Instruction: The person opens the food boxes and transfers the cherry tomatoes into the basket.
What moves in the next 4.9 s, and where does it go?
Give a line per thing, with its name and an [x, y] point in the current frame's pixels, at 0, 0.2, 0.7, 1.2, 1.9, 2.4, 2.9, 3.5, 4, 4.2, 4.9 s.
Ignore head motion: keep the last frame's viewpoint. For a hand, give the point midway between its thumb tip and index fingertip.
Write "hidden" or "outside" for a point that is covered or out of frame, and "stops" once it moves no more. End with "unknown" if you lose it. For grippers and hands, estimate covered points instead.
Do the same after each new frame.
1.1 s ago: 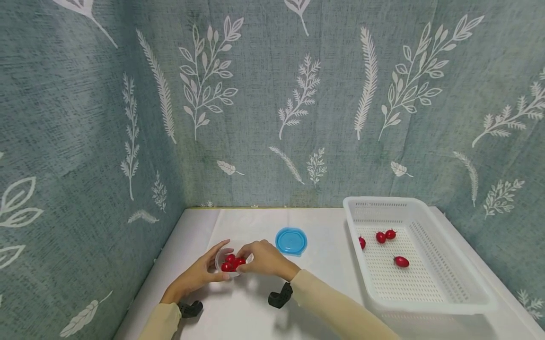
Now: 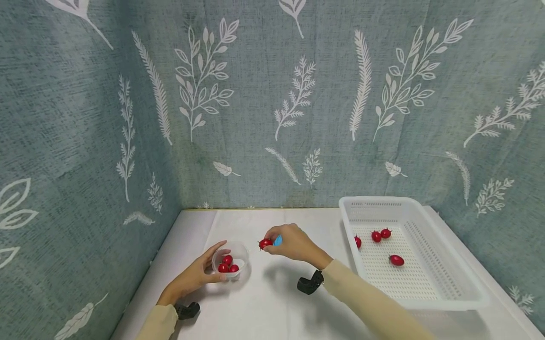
red cherry tomato: [266, 244] [270, 242] [293, 237] [313, 233] [336, 229] [352, 227] [369, 231] [378, 234] [389, 246] stops
right hand: [258, 246] [263, 244] [283, 239] [302, 234] [326, 232] [342, 229] [360, 231] [368, 236] [372, 235] [368, 233] [335, 226]

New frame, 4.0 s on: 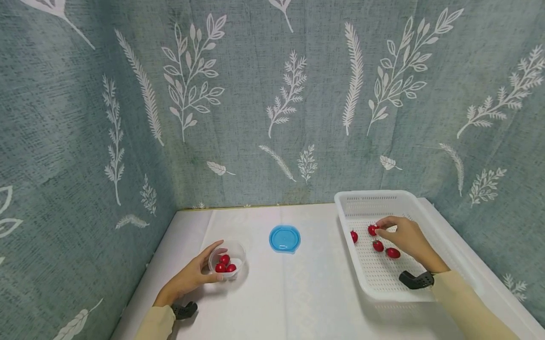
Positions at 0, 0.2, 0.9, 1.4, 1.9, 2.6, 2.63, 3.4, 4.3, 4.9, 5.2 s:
right hand: [367, 229] [363, 228] [330, 222] [300, 225] [273, 234] [239, 249] [238, 249] [224, 255] [221, 270] stops

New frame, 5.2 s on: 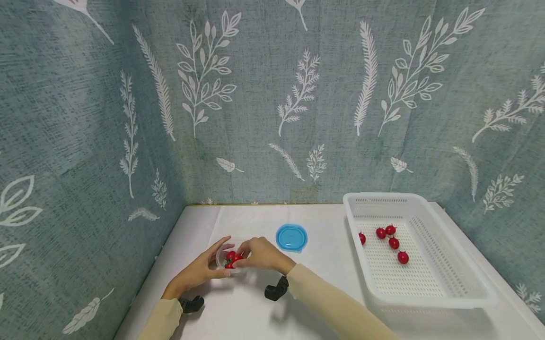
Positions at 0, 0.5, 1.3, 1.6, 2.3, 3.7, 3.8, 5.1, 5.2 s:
red cherry tomato: [238, 258] [243, 252] [264, 239] [274, 235] [298, 229] [356, 226] [359, 226] [381, 234] [372, 252]
right hand: [229, 262] [233, 254] [253, 242] [264, 237] [287, 230] [344, 227] [347, 228] [370, 235] [371, 235]

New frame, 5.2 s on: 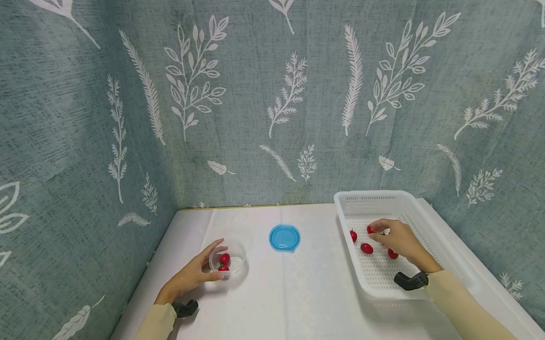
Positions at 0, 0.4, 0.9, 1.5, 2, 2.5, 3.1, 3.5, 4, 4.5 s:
right hand: [361, 232] [357, 225] [329, 223] [296, 226] [271, 234] [253, 244] [234, 253] [225, 256] [219, 259] [218, 263]

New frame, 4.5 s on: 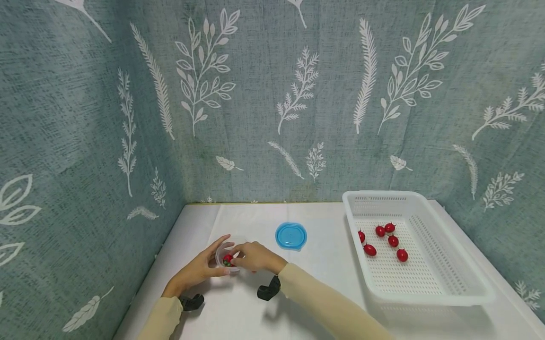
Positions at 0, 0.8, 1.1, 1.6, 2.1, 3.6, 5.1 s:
red cherry tomato: [231, 264] [233, 263] [235, 259] [236, 256] [240, 251] [278, 231] [343, 223]
right hand: [224, 259] [226, 264] [226, 263] [225, 263] [231, 254] [268, 233] [331, 225]

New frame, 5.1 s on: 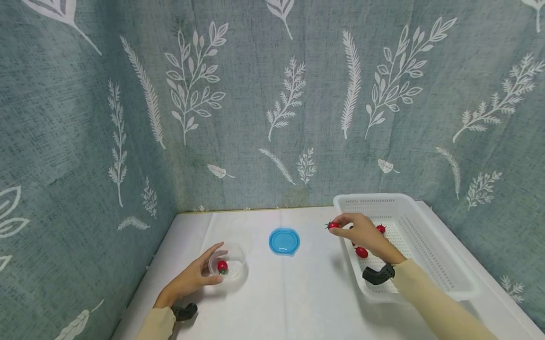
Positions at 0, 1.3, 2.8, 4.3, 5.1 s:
red cherry tomato: [334, 226] [374, 237] [425, 275] stops
right hand: [323, 228] [361, 239] [309, 226] [234, 253] [220, 259]

